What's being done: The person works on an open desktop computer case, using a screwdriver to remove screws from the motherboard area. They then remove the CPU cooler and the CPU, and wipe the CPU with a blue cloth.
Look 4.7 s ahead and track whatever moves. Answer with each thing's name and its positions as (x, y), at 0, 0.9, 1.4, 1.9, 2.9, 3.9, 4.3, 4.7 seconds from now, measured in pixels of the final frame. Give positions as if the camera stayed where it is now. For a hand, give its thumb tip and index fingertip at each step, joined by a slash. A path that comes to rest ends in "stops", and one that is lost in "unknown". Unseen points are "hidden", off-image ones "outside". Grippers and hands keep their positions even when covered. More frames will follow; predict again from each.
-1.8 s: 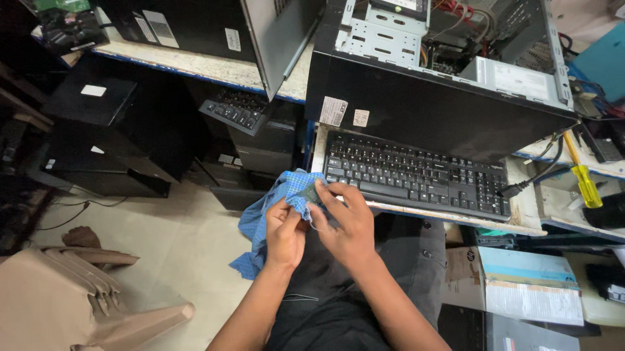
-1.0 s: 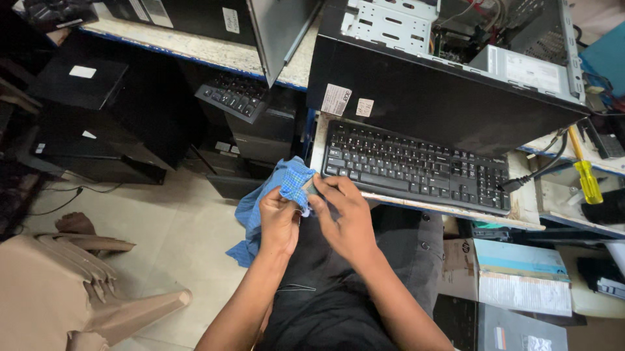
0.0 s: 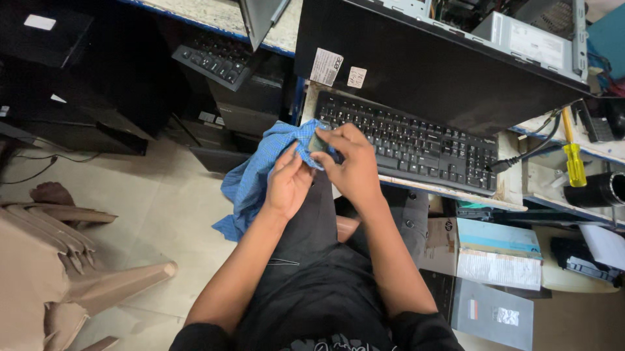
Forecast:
blue checkered cloth: (258, 172) (270, 164) (274, 158) (275, 163) (282, 165) (284, 164) stops
square silver CPU chip: (318, 143) (333, 138) (379, 132) (386, 137) (352, 138) (349, 145) (371, 149) (372, 151)
left hand: (298, 153)/(308, 138) (317, 144)/(325, 131) (287, 146)/(295, 130) (298, 156)/(308, 139) (338, 171)/(341, 167) (340, 173)/(341, 170) (340, 161)/(343, 150) (336, 161)/(332, 149)
right hand: (314, 155)/(319, 129) (328, 146)/(340, 127) (384, 141)/(379, 114) (389, 150)/(383, 123) (350, 152)/(352, 130) (351, 160)/(344, 135) (376, 161)/(364, 132) (384, 162)/(372, 130)

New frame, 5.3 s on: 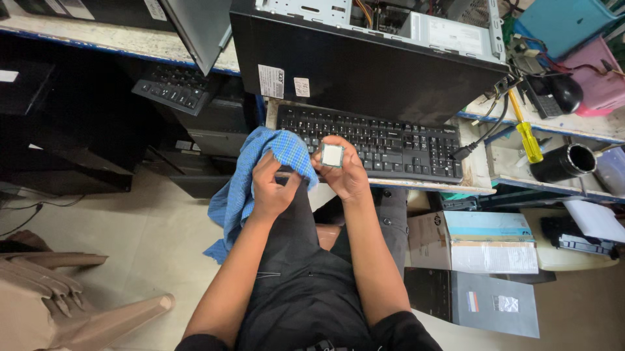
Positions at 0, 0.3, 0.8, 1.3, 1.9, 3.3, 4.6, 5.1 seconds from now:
blue checkered cloth: (248, 175) (248, 168) (260, 146) (263, 143) (262, 142) (260, 137) (201, 232) outside
square silver CPU chip: (332, 156) (344, 167) (383, 189) (397, 190) (399, 192) (390, 173) (381, 141) (375, 140)
left hand: (299, 169)/(297, 161) (295, 157)/(291, 153) (306, 148)/(298, 144) (307, 149)/(298, 145) (307, 148)/(298, 144) (292, 140)/(287, 136) (147, 201)/(151, 203) outside
right hand: (348, 158)/(327, 139) (359, 175)/(346, 152) (388, 210)/(399, 176) (396, 214)/(416, 183) (397, 213)/(418, 184) (394, 195)/(410, 170) (381, 154)/(395, 142) (376, 154)/(390, 141)

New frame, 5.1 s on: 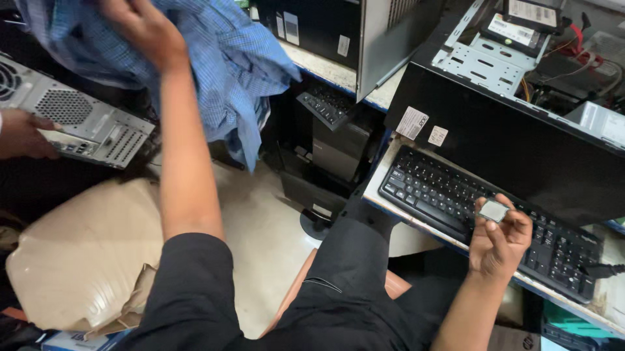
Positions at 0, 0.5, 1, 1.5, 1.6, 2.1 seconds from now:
blue checkered cloth: (210, 59) (232, 98) (263, 147) (286, 133) (289, 140) (300, 157)
square silver CPU chip: (493, 211) (493, 211) (490, 211) (478, 212) (477, 213) (488, 214)
left hand: outside (247, 100)/(207, 91) (281, 134)/(270, 135) (283, 94)/(279, 90) (288, 102)/(283, 102) (314, 137)/(306, 136)
right hand: (489, 224)/(510, 217) (487, 223)/(507, 219) (487, 225)/(506, 218) (474, 228)/(495, 216) (473, 228)/(493, 215) (489, 226)/(505, 209)

